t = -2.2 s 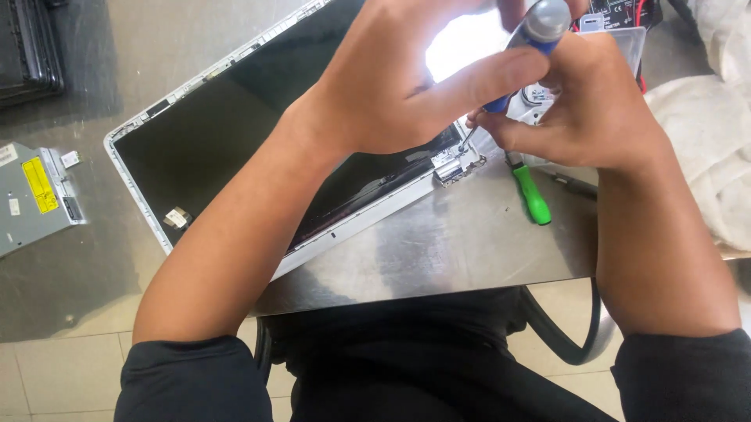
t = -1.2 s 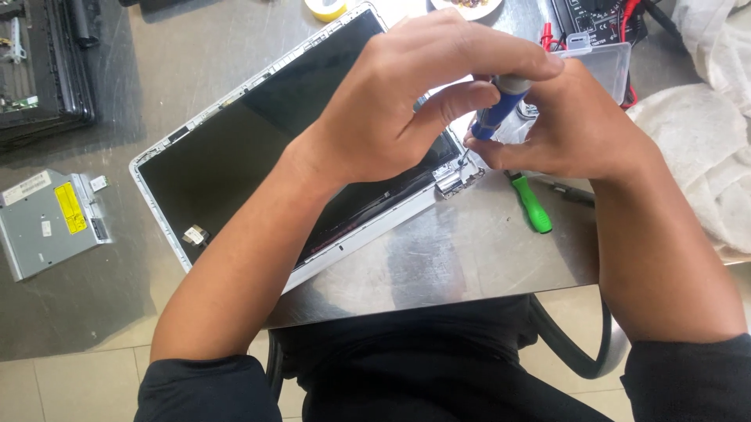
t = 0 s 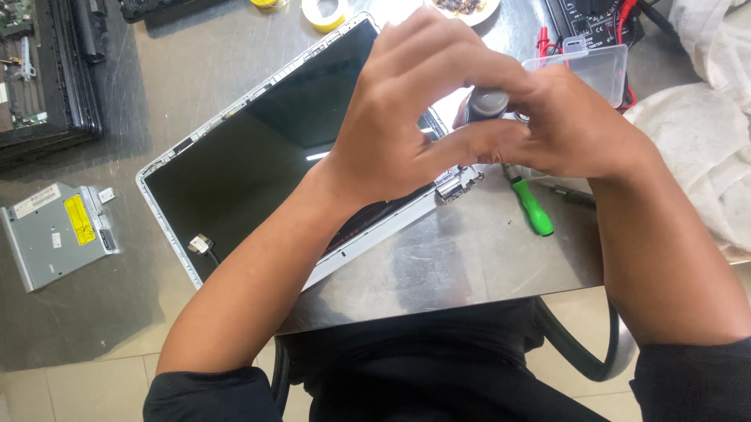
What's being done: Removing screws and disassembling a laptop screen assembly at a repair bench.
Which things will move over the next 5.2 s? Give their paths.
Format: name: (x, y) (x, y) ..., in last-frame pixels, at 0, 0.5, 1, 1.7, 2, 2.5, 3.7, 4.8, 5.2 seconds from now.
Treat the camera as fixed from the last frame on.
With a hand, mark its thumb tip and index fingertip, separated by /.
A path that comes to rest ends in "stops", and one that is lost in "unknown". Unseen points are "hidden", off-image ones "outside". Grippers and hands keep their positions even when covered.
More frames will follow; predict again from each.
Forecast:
blue screwdriver with grey cap: (481, 117) (486, 115) (478, 122) (464, 107) (472, 96) (509, 66) (542, 50) (473, 118) (473, 119)
left hand: (523, 128)/(520, 84) (517, 127)/(527, 86) (509, 116)/(489, 86) (458, 96)/(473, 25) (439, 143)/(444, 125) (448, 152)/(447, 139) (328, 9)/outside (421, 112)/(466, 70) (425, 124)/(461, 87)
right hand: (470, 146)/(473, 121) (471, 150)/(475, 131) (464, 164)/(471, 146) (463, 149)/(458, 147) (468, 141)/(457, 139) (465, 115)/(463, 112) (472, 98)/(470, 93) (454, 152)/(465, 141) (452, 148)/(455, 140)

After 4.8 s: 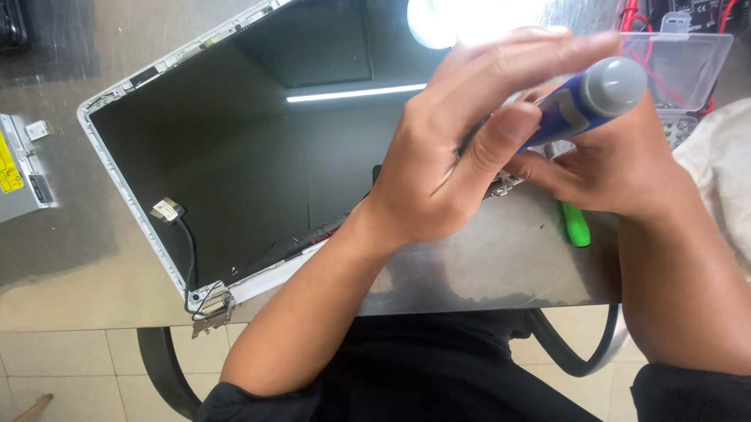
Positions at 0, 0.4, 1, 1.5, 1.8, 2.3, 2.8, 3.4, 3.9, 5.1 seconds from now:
blue screwdriver with grey cap: (557, 117) (557, 118) (538, 150) (519, 153) (538, 149) (540, 146) (530, 136) (519, 147) (622, 58) (546, 101)
left hand: (523, 110)/(587, 53) (517, 127)/(571, 77) (566, 174)/(535, 119) (558, 178)/(520, 127) (542, 169)/(542, 115) (524, 164)/(553, 118) (537, 164)/(554, 107) (451, 64)/(439, 15) (435, 141)/(458, 123) (454, 161)/(465, 158)
right hand: (503, 147)/(519, 135) (503, 142)/(508, 132) (517, 181)/(491, 159) (490, 177)/(483, 162) (515, 186)/(488, 156) (498, 169)/(489, 149) (495, 171)/(489, 138) (480, 174)/(467, 139) (511, 120)/(515, 79) (485, 143)/(481, 112)

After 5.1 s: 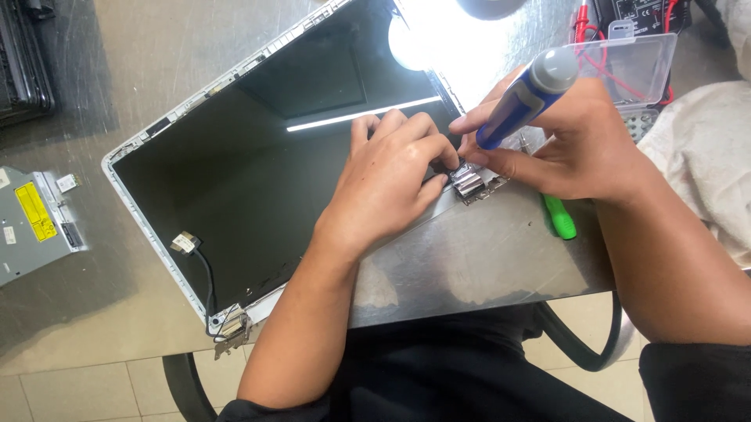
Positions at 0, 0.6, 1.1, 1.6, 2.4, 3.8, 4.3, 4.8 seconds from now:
blue screwdriver with grey cap: (508, 115) (525, 104) (593, 67) (624, 40) (619, 35) (543, 190) (459, 219) (493, 253)
laptop screen assembly with white frame: (296, 162) (296, 162) (296, 162) (296, 162) (296, 162) (332, 176) (343, 165) hidden
left hand: (441, 173)/(451, 169) (450, 180)/(452, 171) (449, 164)/(439, 164) outside outside (196, 151)/(187, 120) unknown
right hand: (462, 155)/(454, 130) (468, 148)/(463, 126) (503, 112)/(514, 79) (538, 76)/(549, 54) (542, 73)/(551, 45) (500, 211)/(537, 211) (443, 241)/(450, 222) (466, 251)/(473, 255)

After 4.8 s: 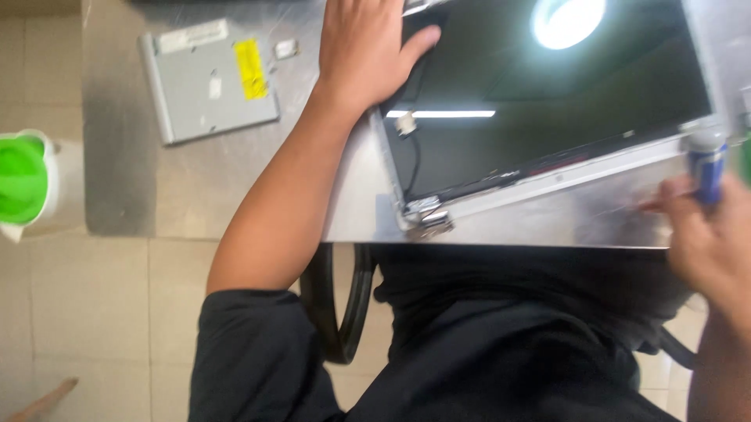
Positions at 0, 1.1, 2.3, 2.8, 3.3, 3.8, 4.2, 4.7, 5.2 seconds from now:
blue screwdriver with grey cap: (706, 182) (708, 189) outside outside outside outside outside outside outside
laptop screen assembly with white frame: hidden (451, 186) (540, 218) (518, 205) (515, 155) (508, 119) stops
right hand: (673, 180)/(669, 189) (673, 190)/(653, 220) outside outside outside outside outside outside outside

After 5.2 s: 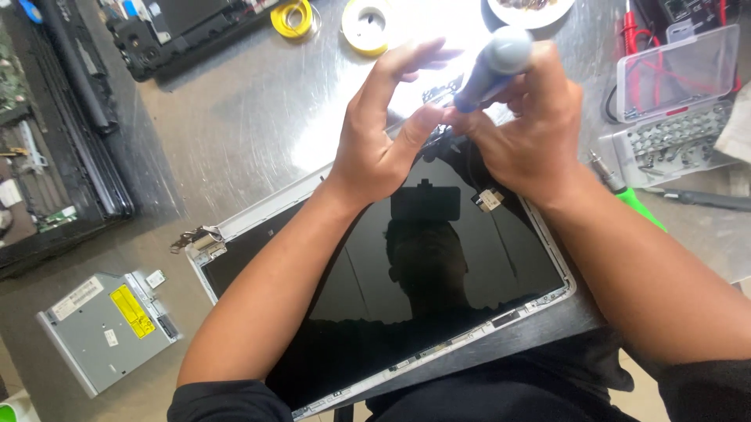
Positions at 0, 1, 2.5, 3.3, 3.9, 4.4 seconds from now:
blue screwdriver with grey cap: (481, 84) (439, 73) (459, 63) (470, 34) outside outside
left hand: (436, 111)/(437, 46) (460, 97)/(432, 66) (450, 103)/(466, 72) (434, 93)/(448, 61) (469, 113)/(463, 100) (361, 30)/(372, 17)
right hand: (442, 102)/(476, 87) (439, 119)/(457, 98) (451, 110)/(447, 105) (452, 94)/(455, 94) (525, 37)/(519, 32) (546, 30)/(543, 25)

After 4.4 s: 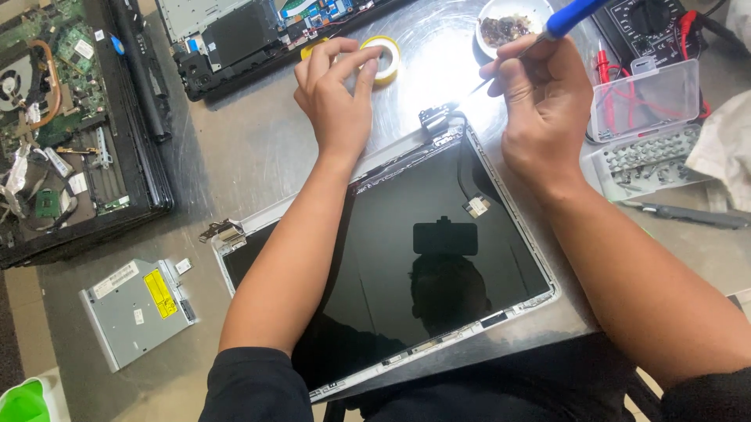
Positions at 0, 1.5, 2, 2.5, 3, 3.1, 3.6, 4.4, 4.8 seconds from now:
blue screwdriver with grey cap: (557, 26) (452, 70) (436, 80) (453, 72) (439, 77) (448, 85) (456, 74) (495, 49) (550, 31)
left hand: (371, 62)/(380, 52) (449, 101)/(463, 74) (451, 108)/(460, 62) (444, 101)/(465, 69) (452, 101)/(470, 83) (462, 106)/(463, 99) (453, 103)/(466, 77) (423, 99)/(438, 80) (465, 127)/(458, 119)
right hand: (508, 59)/(504, 55) (451, 112)/(453, 100) (456, 116)/(453, 120) (455, 108)/(456, 118) (449, 114)/(453, 111) (448, 115)/(456, 107) (450, 107)/(466, 109) (466, 88)/(458, 78) (498, 61)/(498, 57)

